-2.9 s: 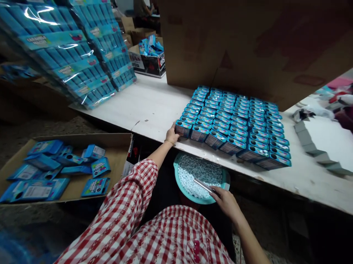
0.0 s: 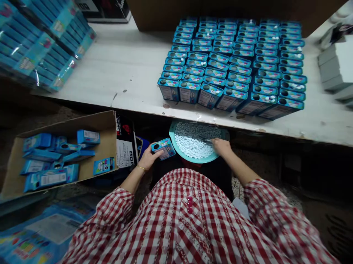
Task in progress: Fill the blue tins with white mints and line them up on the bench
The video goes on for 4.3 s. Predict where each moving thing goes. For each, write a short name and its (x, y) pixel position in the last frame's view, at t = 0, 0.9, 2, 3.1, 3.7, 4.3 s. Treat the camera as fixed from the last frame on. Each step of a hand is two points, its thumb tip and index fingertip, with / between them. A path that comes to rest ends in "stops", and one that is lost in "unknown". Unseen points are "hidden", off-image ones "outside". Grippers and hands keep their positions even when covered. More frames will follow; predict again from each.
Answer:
narrow metal scoop: (207, 141) (202, 135) (196, 139) (194, 132) (199, 133) (196, 139)
blue mint tin: (164, 149) (185, 134) (178, 132) (186, 132) (185, 132) (175, 131)
left hand: (164, 151)/(161, 143) (185, 138)/(184, 130) (180, 136)/(176, 130) (185, 136)/(185, 129) (186, 136)/(183, 129) (177, 136)/(173, 129)
right hand: (213, 143)/(211, 141) (208, 139)/(204, 135) (198, 142)/(198, 139) (201, 134)/(202, 133) (209, 136)/(209, 134) (201, 143)/(200, 140)

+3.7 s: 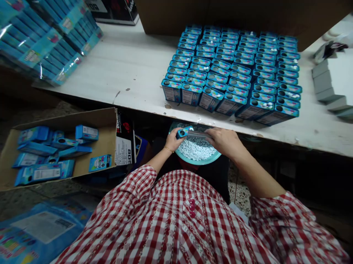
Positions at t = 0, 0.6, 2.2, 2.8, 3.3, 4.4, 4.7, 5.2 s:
narrow metal scoop: (199, 135) (194, 141) hidden (194, 136) (193, 136) (188, 132) (202, 132) (197, 135)
blue mint tin: (185, 133) (175, 132) (176, 132) (185, 135) (185, 135) (173, 132) (149, 98) (150, 84)
left hand: (185, 137)/(183, 130) (177, 136)/(173, 130) (178, 137)/(174, 130) (184, 139)/(183, 132) (185, 139)/(183, 132) (176, 136)/(171, 129) (150, 102)/(144, 95) (114, 103)/(105, 96)
right hand: (208, 138)/(208, 136) (199, 145)/(198, 142) unknown

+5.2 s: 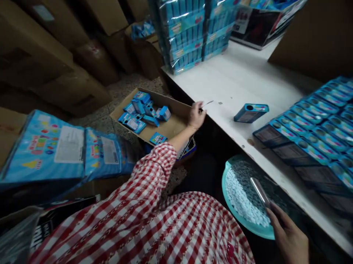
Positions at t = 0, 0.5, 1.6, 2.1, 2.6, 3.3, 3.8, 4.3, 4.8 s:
narrow metal scoop: (261, 194) (258, 190) (244, 190) (270, 201) (272, 198) (282, 207) (275, 205) (270, 203) (272, 197)
blue mint tin: (158, 139) (161, 140) (203, 175) (238, 173) (246, 182) (248, 182) (233, 169) (246, 178) (247, 180)
left hand: (205, 110)/(203, 101) (171, 132)/(166, 130) (213, 179)/(210, 170) (238, 181)/(241, 171) (243, 187)/(252, 182) (244, 187)/(252, 181) (236, 176)/(234, 164) (243, 181)/(248, 173) (241, 183)/(250, 178)
right hand: (267, 212)/(269, 204) (263, 206)/(266, 200) (243, 194)/(241, 189) (275, 214)/(271, 204) (281, 211)/(280, 204) (295, 223)/(289, 217) unknown

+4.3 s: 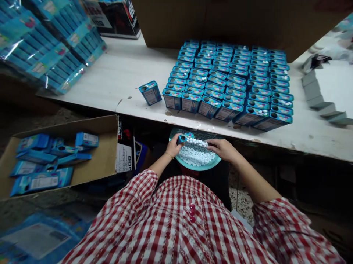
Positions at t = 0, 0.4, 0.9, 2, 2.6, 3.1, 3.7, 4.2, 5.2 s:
narrow metal scoop: (200, 143) (194, 139) (193, 149) (194, 140) (195, 148) (196, 142) (195, 139) (192, 149) (191, 142)
blue mint tin: (186, 139) (188, 139) (177, 138) (186, 140) (175, 138) (180, 139) (183, 139) (173, 139) (182, 140)
left hand: (183, 143)/(183, 135) (183, 145)/(186, 137) (177, 143)/(174, 135) (183, 145)/(184, 137) (176, 142)/(172, 135) (178, 144)/(177, 136) (181, 145)/(181, 137) (174, 143)/(170, 137) (180, 146)/(182, 137)
right hand: (207, 147)/(203, 143) (201, 142)/(202, 142) (195, 151)/(195, 148) (201, 143)/(201, 142) (194, 150)/(193, 148) (203, 147)/(199, 142) (203, 142)/(202, 140) (193, 150)/(191, 149) (199, 143)/(200, 143)

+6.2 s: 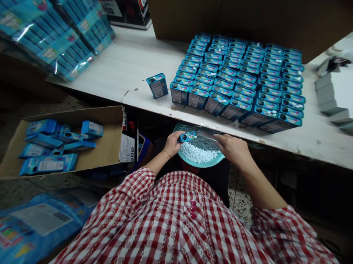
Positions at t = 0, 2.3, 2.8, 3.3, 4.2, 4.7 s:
narrow metal scoop: (208, 136) (130, 133) (135, 143) (129, 139) (202, 148) (199, 142)
blue mint tin: (188, 137) (158, 89) stops
blue mint tin: hidden hidden hidden hidden (126, 147) (178, 145)
open cardboard box of tins: (69, 143) (69, 148) (58, 162) (80, 162) stops
left hand: (181, 142)/(186, 134) (64, 179)/(55, 180) (60, 193)/(46, 195) (74, 180)/(51, 191) (112, 146)/(122, 136) (176, 145)/(173, 141)
right hand: (215, 143)/(213, 137) (133, 146)/(133, 145) (138, 155)/(138, 153) (135, 148)/(135, 146) (206, 159)/(205, 153) (197, 154)/(196, 150)

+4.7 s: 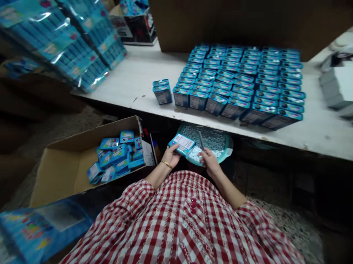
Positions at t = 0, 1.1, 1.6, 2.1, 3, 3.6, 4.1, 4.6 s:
blue mint tin: (181, 144) (178, 140) (185, 137) (194, 139) (178, 135) (190, 137) (191, 138) (182, 135)
left hand: (179, 144)/(177, 141) (179, 141)/(175, 138) (185, 142)/(182, 135) (190, 144)/(191, 136) (181, 138)/(175, 134) (188, 141)/(187, 134) (189, 143)/(189, 135) (182, 140)/(178, 134)

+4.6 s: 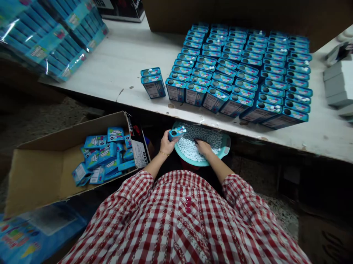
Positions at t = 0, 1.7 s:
right hand: (197, 145)/(195, 142) (205, 147)/(205, 145)

